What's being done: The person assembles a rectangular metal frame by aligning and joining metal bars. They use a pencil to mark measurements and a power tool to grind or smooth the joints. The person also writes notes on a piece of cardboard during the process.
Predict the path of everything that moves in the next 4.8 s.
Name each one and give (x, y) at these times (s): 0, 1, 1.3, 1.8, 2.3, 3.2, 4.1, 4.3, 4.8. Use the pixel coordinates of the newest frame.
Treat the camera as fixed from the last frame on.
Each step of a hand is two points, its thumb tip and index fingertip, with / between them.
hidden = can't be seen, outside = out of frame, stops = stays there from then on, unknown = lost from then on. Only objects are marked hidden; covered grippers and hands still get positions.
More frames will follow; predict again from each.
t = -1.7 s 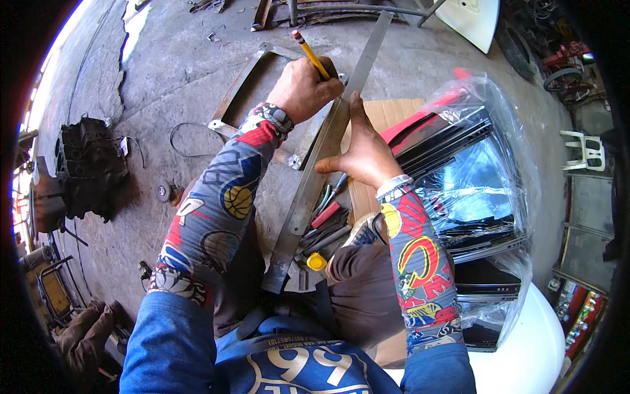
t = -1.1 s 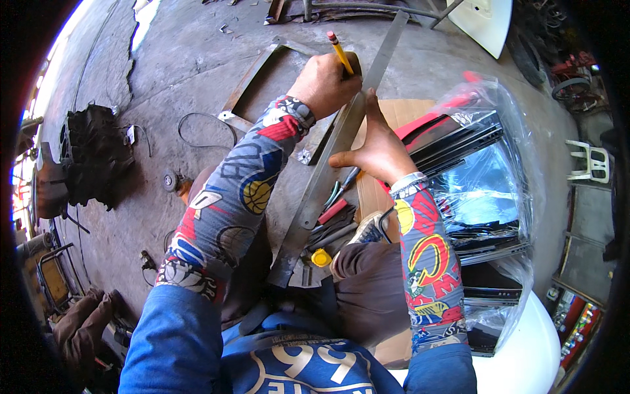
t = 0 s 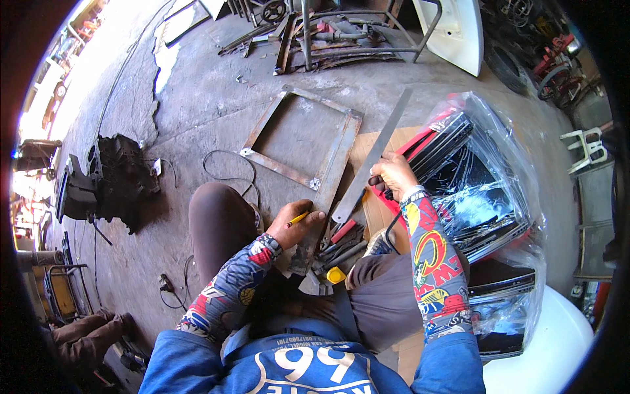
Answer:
yellow pencil: (298, 218) (273, 163) (244, 154) (265, 180) (273, 177) (257, 177) (253, 180) (253, 180) (267, 175)
long steel ruler: (375, 156) (318, 260) stops
rectangular angle-iron frame: (330, 187) (346, 172) (359, 165) (354, 157) (360, 162) (370, 165) (374, 169) (372, 169) (358, 167)
left hand: (324, 215)/(315, 212) (278, 149)/(296, 152) (267, 148)/(266, 151) (269, 185)/(266, 180) (273, 179)/(267, 176) (266, 179)/(258, 177) (267, 180)/(259, 176) (267, 181)/(259, 178) (272, 177)/(264, 174)
right hand: (372, 168)/(370, 160) (340, 189)/(341, 178) (369, 146)/(364, 141) (368, 136)/(363, 134) (383, 141)/(382, 140) (377, 144)/(378, 140) (371, 144)/(370, 143) (373, 145)/(372, 141) (378, 144)/(378, 142)

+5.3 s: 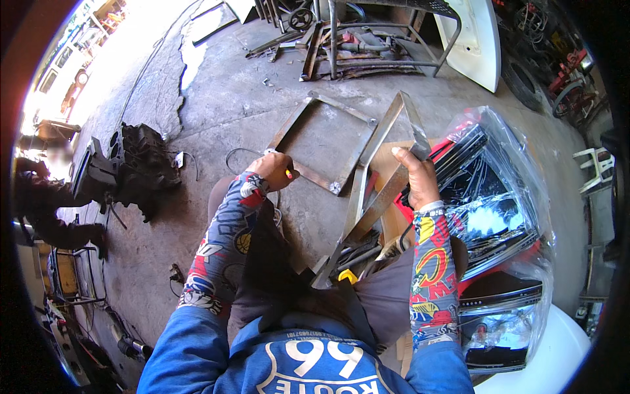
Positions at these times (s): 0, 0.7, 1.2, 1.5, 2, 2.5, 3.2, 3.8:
right hand: (398, 151)/(396, 148) (400, 151)/(398, 145) (401, 151)/(399, 147) (399, 150)/(399, 148) (401, 150)/(399, 147) (402, 150)/(400, 146) (400, 151)/(398, 147) (382, 151)/(382, 149)

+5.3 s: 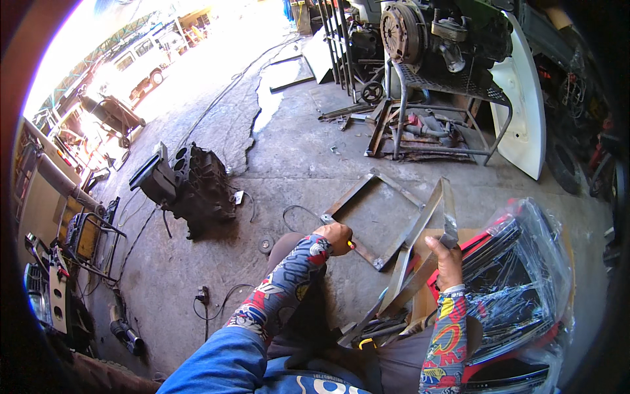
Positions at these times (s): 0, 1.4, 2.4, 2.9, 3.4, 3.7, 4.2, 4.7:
yellow pencil: (349, 243) (350, 245) (342, 243) (336, 239) stops
rectangular angle-iron frame: (421, 246) (425, 253) (429, 251) (434, 254) stops
right hand: (429, 240)/(433, 240) (445, 237)/(446, 238) (440, 238)/(441, 236) (439, 237)/(439, 235) (438, 236)/(438, 232) stops

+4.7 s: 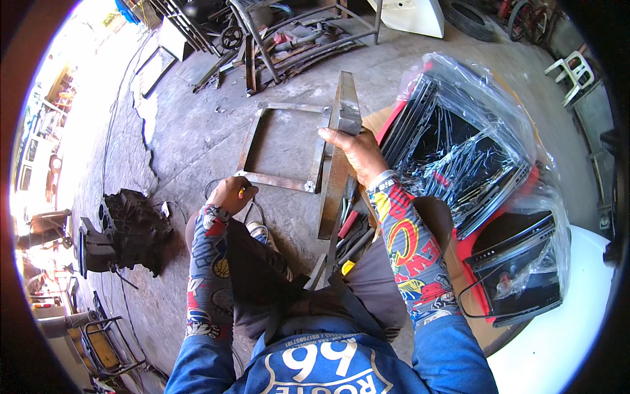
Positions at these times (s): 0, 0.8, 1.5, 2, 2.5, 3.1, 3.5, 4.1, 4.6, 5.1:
yellow pencil: (241, 192) (243, 193) (254, 192) (252, 192) (258, 190) (259, 190) (255, 191) (230, 170) (185, 153) (197, 151)
rectangular angle-iron frame: (340, 153) (338, 152) (336, 152) (337, 151) (339, 154) (335, 154) (339, 152) (337, 154) (333, 153) (325, 160)
left hand: (255, 189)/(249, 190) (255, 190)/(250, 189) (260, 190)/(252, 192) (259, 190)/(252, 191) (263, 190)/(254, 189) (261, 189)/(254, 189) (262, 190)/(252, 192) (243, 162)/(247, 153) (191, 154)/(201, 148) (221, 155)/(228, 151)
right hand: (323, 132)/(325, 129) (324, 132)/(326, 130) (331, 132)/(334, 126) (333, 130)/(336, 125) (345, 125)/(346, 122) (340, 130)/(343, 130) (336, 131)/(338, 128) (334, 131)/(334, 128) (333, 133)/(335, 132) (325, 145)/(318, 145)

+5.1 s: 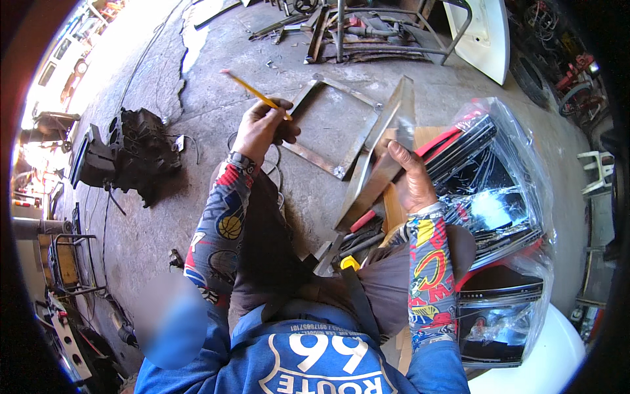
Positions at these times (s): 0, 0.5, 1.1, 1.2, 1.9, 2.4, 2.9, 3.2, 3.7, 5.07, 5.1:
yellow pencil: (257, 95) (249, 147) (247, 246) (242, 239) hidden hidden (287, 185) (289, 219) (299, 217) (371, 117) (370, 117)
rectangular angle-iron frame: (379, 155) (358, 180) (369, 177) (370, 174) (391, 160) stops
orange and black angle grinder: (214, 190) (214, 190) (214, 190) (220, 187) (249, 158) (299, 148) (368, 188) (431, 192) (434, 182) (399, 188) (399, 189)
left hand: (282, 109)/(290, 108) (224, 123)/(230, 109) (241, 229)/(239, 234) (246, 224)/(238, 233) (233, 197)/(234, 200) (252, 187)/(236, 154) (306, 233)/(301, 195) (310, 264)/(304, 220) (313, 261)/(313, 217) (357, 119)/(355, 118) (357, 119)/(355, 118)
right hand: (396, 143)/(384, 140) (346, 180)/(338, 177) (351, 187)/(384, 169) (349, 189)/(379, 160) (345, 184)/(374, 159) (284, 185)/(310, 153) (324, 192)/(335, 180) (344, 178)/(332, 172) (348, 180)/(341, 178) (343, 186)/(340, 184) (343, 186)/(340, 185)

